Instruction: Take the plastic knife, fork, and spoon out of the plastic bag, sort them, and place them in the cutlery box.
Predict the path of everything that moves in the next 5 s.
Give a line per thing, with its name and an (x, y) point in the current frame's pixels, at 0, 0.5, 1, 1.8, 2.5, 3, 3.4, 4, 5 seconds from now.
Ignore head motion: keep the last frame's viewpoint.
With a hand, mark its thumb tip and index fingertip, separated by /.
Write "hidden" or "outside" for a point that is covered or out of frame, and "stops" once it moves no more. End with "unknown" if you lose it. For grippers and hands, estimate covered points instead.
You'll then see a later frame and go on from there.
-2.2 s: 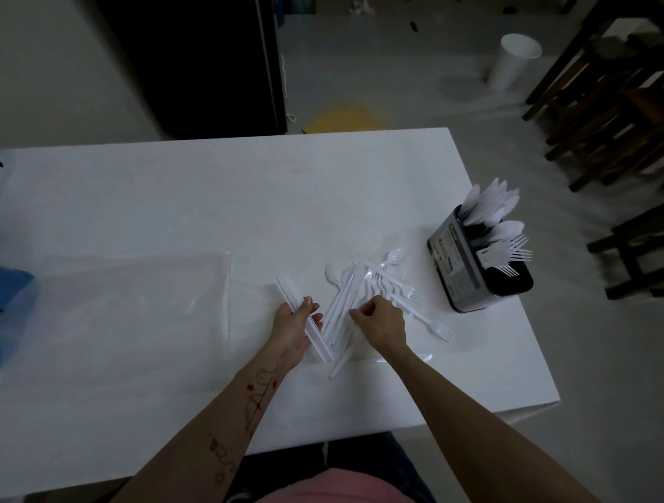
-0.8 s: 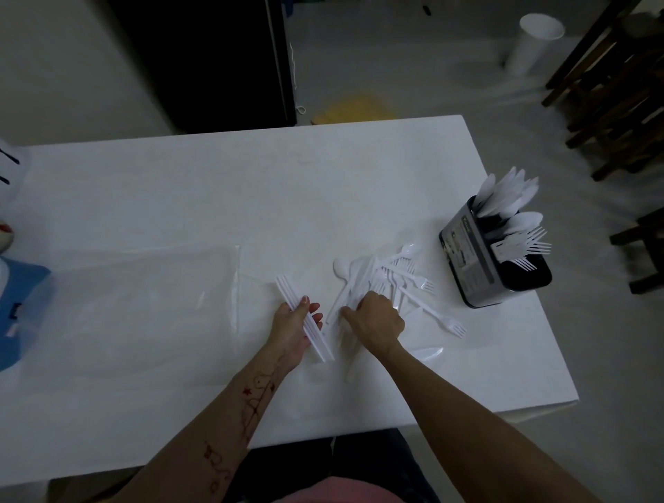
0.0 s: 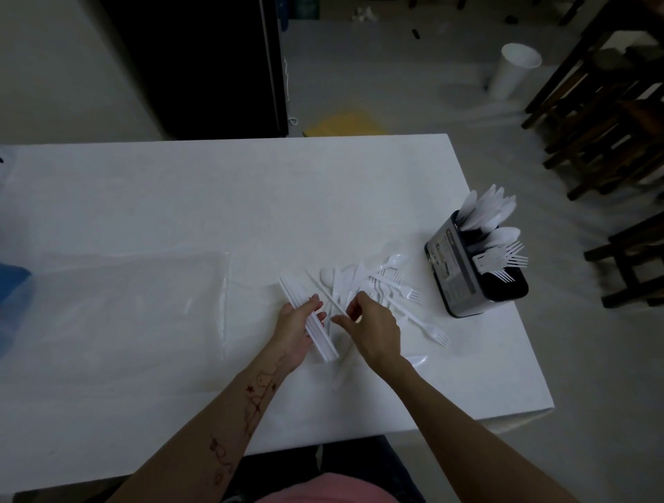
bunch of white plastic knives: (308, 319) (295, 322) (286, 326) (285, 326) (303, 317) (298, 316) (293, 324) (302, 317) (299, 322)
white plastic knife: hidden hidden hidden (347, 306) (330, 294) (307, 308) (300, 322) hidden hidden
white plastic knife: hidden hidden hidden hidden hidden hidden (353, 296) (307, 308) hidden
left hand: (317, 299)/(316, 299) (292, 305)/(295, 306) (296, 312)/(291, 310) (290, 314)/(289, 313) (314, 295)/(309, 297) (316, 300)/(312, 300) (292, 298)/(297, 301) (318, 293)/(315, 297) (308, 301)/(308, 303)
right hand: (334, 315)/(352, 315) (328, 312)/(339, 313) (328, 314)/(337, 318) (335, 318)/(351, 319) (332, 313)/(342, 310) (308, 324)/(320, 339) (333, 314)/(353, 314) (320, 327)/(328, 330) (349, 320)/(354, 324)

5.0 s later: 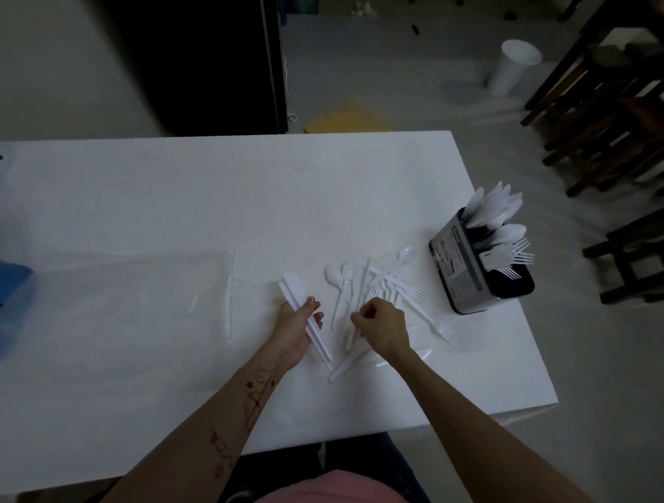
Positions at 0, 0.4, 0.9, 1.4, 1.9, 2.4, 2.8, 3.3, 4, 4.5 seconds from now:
bunch of white plastic knives: (306, 319) (333, 299) (422, 204) (457, 189) (485, 211) hidden hidden hidden hidden hidden
white plastic knife: (359, 303) (341, 298) hidden hidden hidden hidden hidden hidden hidden hidden
white plastic fork: (423, 314) (423, 314) (423, 314) (423, 314) (423, 314) (423, 314) (413, 296) (406, 295) (422, 294) (422, 294)
left hand: (314, 299)/(314, 301) (351, 280)/(347, 288) (418, 186)/(426, 187) (457, 181)/(453, 184) (475, 223)/(466, 209) (451, 243)/(457, 215) (388, 330)/(383, 312) (373, 357)/(365, 349) (347, 339)/(351, 343) (332, 318)/(339, 317)
right hand: (355, 317)/(360, 321) (349, 317)/(352, 308) (484, 228)/(470, 222) (516, 207)/(491, 199) (512, 215)/(499, 211) (489, 214)/(518, 187) (418, 304)/(419, 294) (414, 305)/(411, 295) (376, 374)/(376, 361) (391, 351)/(380, 334)

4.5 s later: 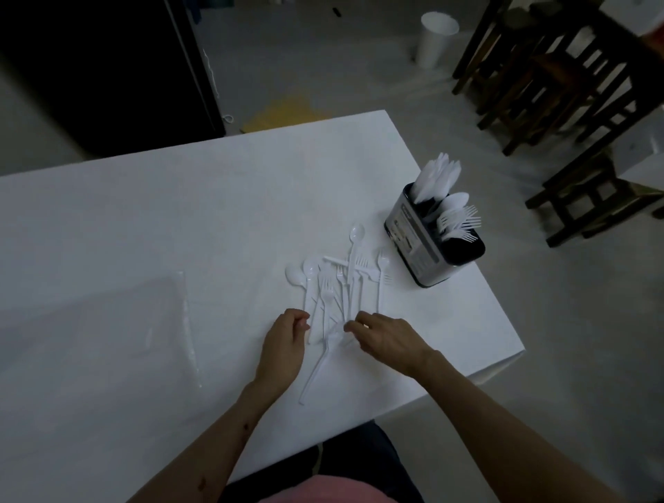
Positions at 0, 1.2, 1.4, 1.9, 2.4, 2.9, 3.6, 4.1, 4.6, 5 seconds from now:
small bunch of white plastic knives: hidden (307, 311) (308, 308) (302, 309) (274, 318) (275, 321) (281, 329) (279, 331) (295, 312) (287, 321)
white plastic knife: hidden hidden hidden hidden (327, 281) (327, 281) (327, 281) (330, 281) (304, 310) hidden
left hand: (300, 320)/(308, 318) (308, 295)/(318, 292) (309, 298)/(320, 300) (295, 313)/(311, 316) (272, 314)/(287, 317) (274, 316)/(290, 318) (282, 320)/(289, 312) (285, 322)/(285, 310) (296, 288)/(302, 291) (281, 304)/(287, 302)
right hand: (365, 339)/(351, 325) (379, 340)/(369, 325) (383, 331)/(374, 323) (343, 294)/(334, 270) (364, 350)/(333, 340) (327, 266)/(330, 258) (326, 298)/(334, 293) (342, 296)/(346, 295) (317, 324)/(324, 323) (350, 301)/(357, 298)

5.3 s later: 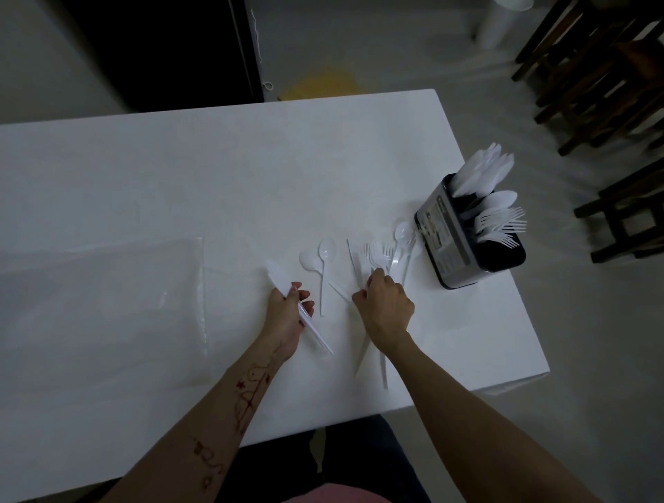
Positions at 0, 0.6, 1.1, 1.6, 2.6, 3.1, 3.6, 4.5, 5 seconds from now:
small bunch of white plastic knives: (299, 308) (297, 310) (314, 294) (308, 301) (298, 308) (309, 307) (371, 231) (427, 150) (433, 150)
white plastic knife: (356, 270) (357, 274) (322, 287) hidden hidden hidden hidden hidden hidden
left hand: (296, 289)/(301, 287) (295, 281)/(306, 290) (319, 268)/(328, 278) (307, 283)/(309, 287) (298, 287)/(299, 288) (308, 288)/(312, 289) (360, 203)/(371, 199) (428, 139)/(430, 142) (433, 137)/(435, 141)
right hand: (367, 294)/(372, 290) (363, 285)/(373, 283) (334, 298)/(341, 300) (371, 312)/(405, 321) (377, 284)/(389, 261) (372, 296)/(370, 267) (433, 270)/(416, 259) (497, 178)/(477, 166) (502, 182)/(478, 164)

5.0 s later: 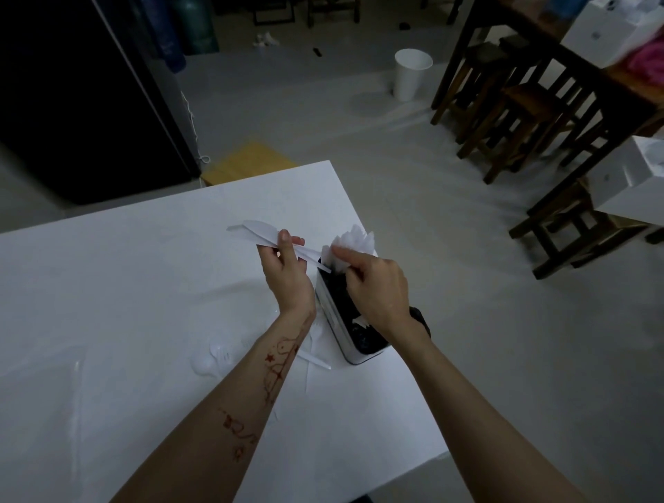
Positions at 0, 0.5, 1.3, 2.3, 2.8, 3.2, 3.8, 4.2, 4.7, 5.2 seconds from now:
small bunch of white plastic knives: (286, 245) (300, 243) hidden hidden hidden hidden hidden hidden hidden hidden
white plastic spoon: (200, 387) (200, 387) (200, 387) (200, 387) (200, 387) (192, 385) (133, 432) (144, 431) (146, 433) (154, 424)
white plastic spoon: (233, 374) (233, 374) (233, 374) (233, 374) (233, 374) (233, 374) (233, 372) (224, 381) (227, 382) (197, 390)
left hand: (281, 234)/(288, 235) (308, 238)/(309, 236) (304, 314)/(302, 283) (214, 416)/(209, 419) (197, 419)/(201, 420) (175, 407)/(186, 404) (149, 405)/(157, 403) (165, 402)/(171, 398) (164, 405)/(172, 400) (172, 397)/(186, 388)
right hand: (356, 266)/(333, 250) (362, 266)/(342, 248) (311, 277)/(324, 236) (249, 389)/(257, 389) (252, 390)/(258, 390) (219, 403)/(231, 404) (242, 397)/(238, 392) (214, 393)/(230, 381) (227, 394)/(236, 385) (190, 405)/(198, 405)

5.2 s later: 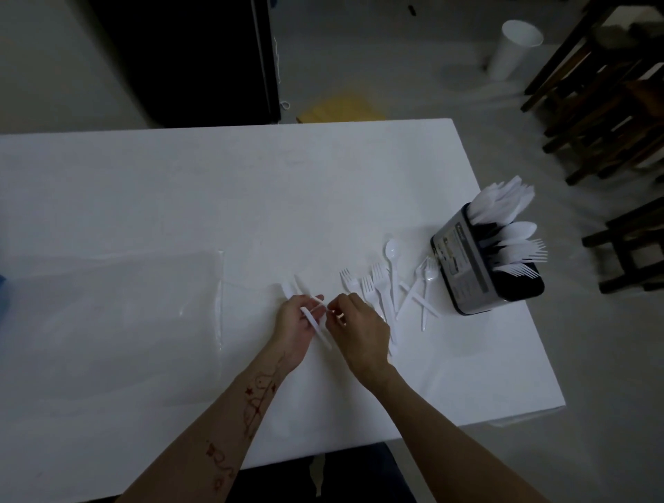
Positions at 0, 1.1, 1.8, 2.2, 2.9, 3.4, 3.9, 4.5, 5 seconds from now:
white plastic spoon: (307, 314) (341, 304) (329, 308) (362, 274) (496, 238) hidden hidden hidden hidden
white plastic spoon: (392, 273) (361, 293) hidden hidden hidden hidden hidden hidden hidden
white plastic fork: (415, 296) (415, 296) (415, 296) (415, 296) (415, 296) (414, 294) (413, 293) (380, 296) (365, 305)
left hand: (311, 299)/(321, 295) (347, 279)/(358, 283) (331, 295)/(339, 294) (363, 266)/(362, 257) (497, 227)/(496, 228) (403, 263)/(406, 248) (369, 298)/(374, 289) (378, 285)/(376, 284) (365, 289)/(369, 283)
right hand: (328, 309)/(333, 311) (363, 311)/(365, 314) (365, 318)/(372, 305) (419, 297)/(424, 289) (542, 253)/(538, 239) (445, 280)/(445, 271) (422, 310)/(427, 306) (396, 308)/(398, 317) (434, 310)/(437, 314)

